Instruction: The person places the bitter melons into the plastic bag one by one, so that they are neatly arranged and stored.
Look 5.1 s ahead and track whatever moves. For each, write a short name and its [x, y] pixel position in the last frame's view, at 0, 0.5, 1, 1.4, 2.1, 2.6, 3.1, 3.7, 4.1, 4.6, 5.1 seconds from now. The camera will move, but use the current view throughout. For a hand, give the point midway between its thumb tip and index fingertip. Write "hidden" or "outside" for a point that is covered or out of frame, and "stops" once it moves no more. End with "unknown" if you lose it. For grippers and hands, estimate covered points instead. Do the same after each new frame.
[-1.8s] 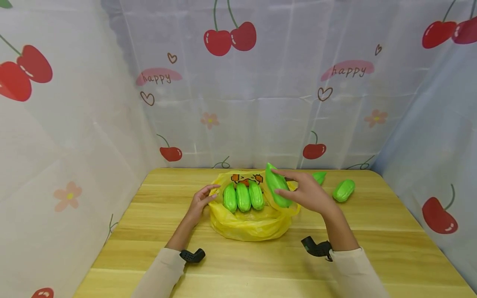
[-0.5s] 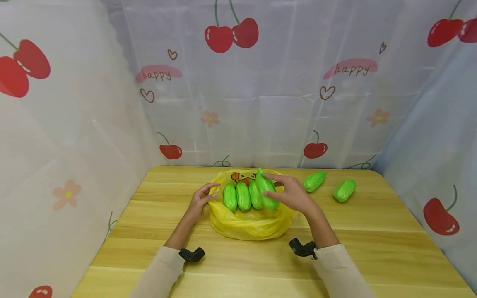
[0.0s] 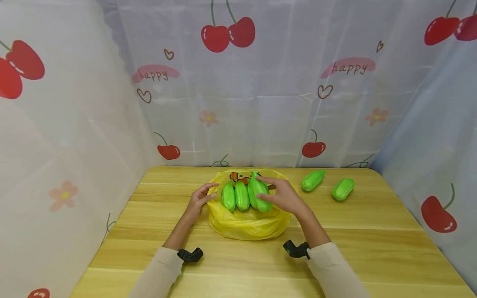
right hand: [258, 187] [260, 186] [263, 185] [264, 184] [266, 184] [266, 184] [266, 187] [268, 187] [269, 188] stops

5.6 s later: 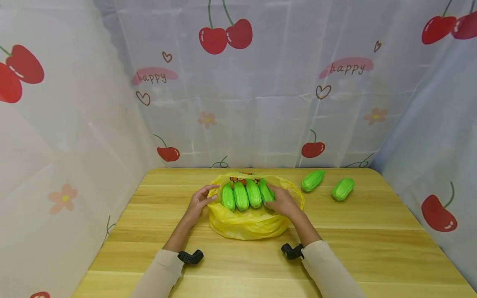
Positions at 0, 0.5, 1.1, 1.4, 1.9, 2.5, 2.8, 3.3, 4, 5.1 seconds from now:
right hand: [268, 193] [267, 191] [267, 185] [271, 179] [288, 170] [311, 164] [320, 163] [334, 164] [347, 172] [344, 185]

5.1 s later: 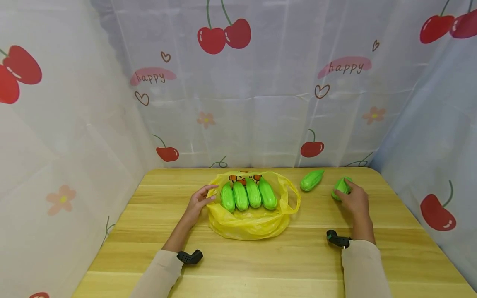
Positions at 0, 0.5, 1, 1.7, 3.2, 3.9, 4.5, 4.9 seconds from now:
green bitter melon: [341, 190] [342, 189] [342, 188] [340, 183] [332, 169] [323, 164] [308, 166] [298, 167]
right hand: [343, 184] [344, 184] [345, 182] [342, 177] [333, 166] [324, 161] [308, 163] [298, 165]

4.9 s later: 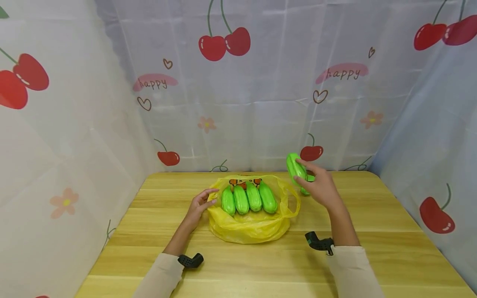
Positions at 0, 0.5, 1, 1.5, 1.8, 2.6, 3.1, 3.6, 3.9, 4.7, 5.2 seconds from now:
green bitter melon: [297, 169] [284, 173] [271, 178] [260, 184] [253, 189] [244, 197] [242, 201] [239, 198] [237, 198] stops
right hand: [297, 168] [284, 173] [271, 178] [260, 184] [253, 188] [244, 197] [242, 200] [238, 196] [235, 195] stops

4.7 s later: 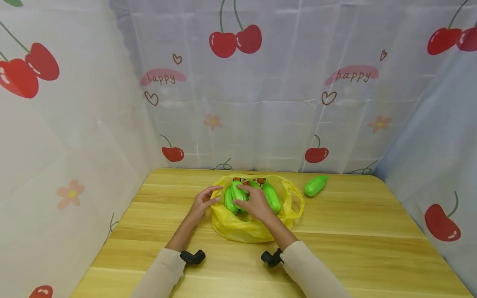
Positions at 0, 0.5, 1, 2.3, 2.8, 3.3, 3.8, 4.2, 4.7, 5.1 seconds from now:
right hand: [237, 193] [238, 192] [237, 194] [258, 187] [276, 177] [291, 172] [300, 170] [304, 171] [309, 173] [313, 174]

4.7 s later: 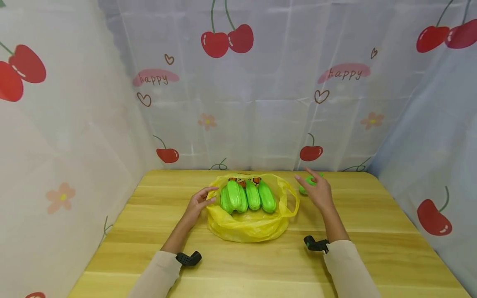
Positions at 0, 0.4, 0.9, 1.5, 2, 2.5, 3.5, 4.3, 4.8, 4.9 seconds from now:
green bitter melon: [309, 184] [309, 184] [309, 184] [309, 185] [310, 186] [311, 186] [305, 175] [296, 174] [288, 175] [286, 176]
right hand: [304, 171] [308, 173] [309, 175] [309, 178] [311, 180] [312, 180] [306, 172] [298, 170] [290, 173] [288, 174]

